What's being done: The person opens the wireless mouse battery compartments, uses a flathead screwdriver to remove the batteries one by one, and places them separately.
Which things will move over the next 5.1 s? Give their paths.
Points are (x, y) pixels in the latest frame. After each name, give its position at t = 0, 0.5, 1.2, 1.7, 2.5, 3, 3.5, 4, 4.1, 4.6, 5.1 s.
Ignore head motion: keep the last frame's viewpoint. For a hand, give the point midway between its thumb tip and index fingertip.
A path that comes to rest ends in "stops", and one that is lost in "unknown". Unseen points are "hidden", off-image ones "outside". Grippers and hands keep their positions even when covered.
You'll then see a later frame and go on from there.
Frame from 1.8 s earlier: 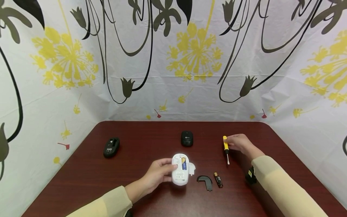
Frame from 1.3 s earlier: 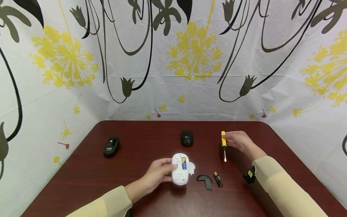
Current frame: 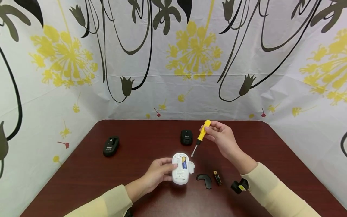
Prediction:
white wireless mouse: (181, 169) (181, 169) (180, 168) (181, 170) (181, 171) (181, 173) (182, 174) (183, 177) stops
yellow-handled flathead screwdriver: (201, 138) (194, 140) (188, 149) (186, 151) (187, 147) (188, 146) (189, 145) (192, 144) (192, 144) (192, 146) (192, 149)
blue and yellow battery: (184, 163) (184, 162) (184, 161) (185, 163) (184, 164) (185, 166) (186, 168) (186, 171) stops
right hand: (207, 125) (199, 133) (191, 147) (188, 149) (188, 142) (190, 138) (191, 136) (196, 132) (196, 132) (196, 135) (197, 138)

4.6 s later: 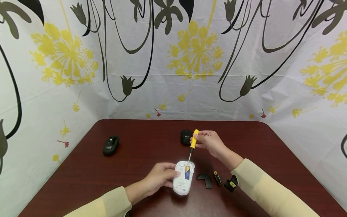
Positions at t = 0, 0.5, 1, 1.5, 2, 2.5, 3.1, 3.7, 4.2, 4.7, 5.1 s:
white wireless mouse: (183, 178) (183, 178) (183, 178) (180, 173) (179, 170) (179, 170) (179, 169) (179, 173) stops
yellow-handled flathead screwdriver: (193, 146) (192, 149) (192, 150) (190, 152) (192, 142) (190, 139) (186, 147) (189, 143) (191, 145) (191, 148) (191, 149)
blue and yellow battery: (187, 172) (187, 172) (187, 172) (184, 167) (183, 164) (183, 163) (183, 163) (183, 168) stops
left hand: (184, 172) (184, 171) (183, 171) (181, 166) (180, 165) (179, 164) (179, 164) (179, 167) (180, 169) unknown
right hand: (197, 135) (197, 138) (196, 140) (193, 143) (197, 132) (196, 129) (188, 145) (193, 132) (196, 135) (197, 138) (197, 139)

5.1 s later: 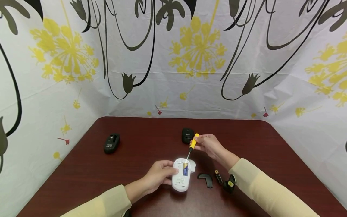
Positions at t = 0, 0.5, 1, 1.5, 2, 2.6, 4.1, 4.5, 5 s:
yellow-handled flathead screwdriver: (192, 148) (191, 148) (191, 150) (191, 149) (194, 144) (192, 147) (193, 143) (201, 132) (212, 132)
right hand: (198, 138) (197, 140) (196, 142) (196, 141) (199, 134) (198, 138) (198, 132) (208, 121) (218, 121)

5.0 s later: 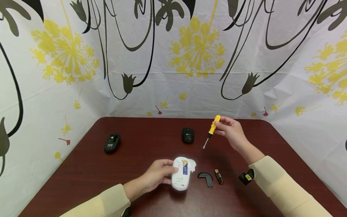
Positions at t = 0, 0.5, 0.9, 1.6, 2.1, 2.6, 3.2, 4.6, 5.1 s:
yellow-handled flathead screwdriver: (211, 131) (224, 131) (228, 134) (227, 145) (226, 148) (226, 150) (228, 150) stops
right hand: (218, 121) (229, 119) (232, 122) (230, 134) (230, 139) (229, 141) (229, 142) (231, 140) (230, 136)

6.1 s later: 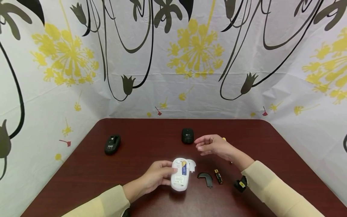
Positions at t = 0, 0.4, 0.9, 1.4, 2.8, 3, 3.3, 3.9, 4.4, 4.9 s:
white wireless mouse: (181, 174) (181, 176) (182, 177) (182, 179) (180, 178) (180, 178) (179, 178) (179, 177) (175, 171) (166, 160)
blue and yellow battery: (184, 168) (185, 169) (185, 171) (185, 173) (196, 146) (198, 146) (200, 146) (201, 154) (201, 157) (200, 158)
left hand: (181, 169) (181, 170) (182, 172) (182, 173) (181, 173) (181, 173) (180, 172) (180, 172) (175, 166) (167, 156)
right hand: (200, 146) (192, 159) (189, 165) (189, 168) (197, 141) (199, 140) (203, 142) (204, 150) (203, 154) (203, 155)

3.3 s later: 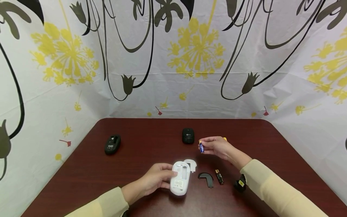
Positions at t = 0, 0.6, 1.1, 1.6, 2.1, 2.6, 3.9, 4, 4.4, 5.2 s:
white wireless mouse: (180, 178) (180, 178) (175, 171) (167, 161) (153, 151) (141, 144) (134, 142) stops
blue and yellow battery: (201, 146) (202, 154) (202, 157) stops
left hand: (181, 173) (180, 173) (176, 167) (167, 156) (153, 148) (140, 140) (133, 139) stops
right hand: (204, 142) (204, 150) (204, 154) stops

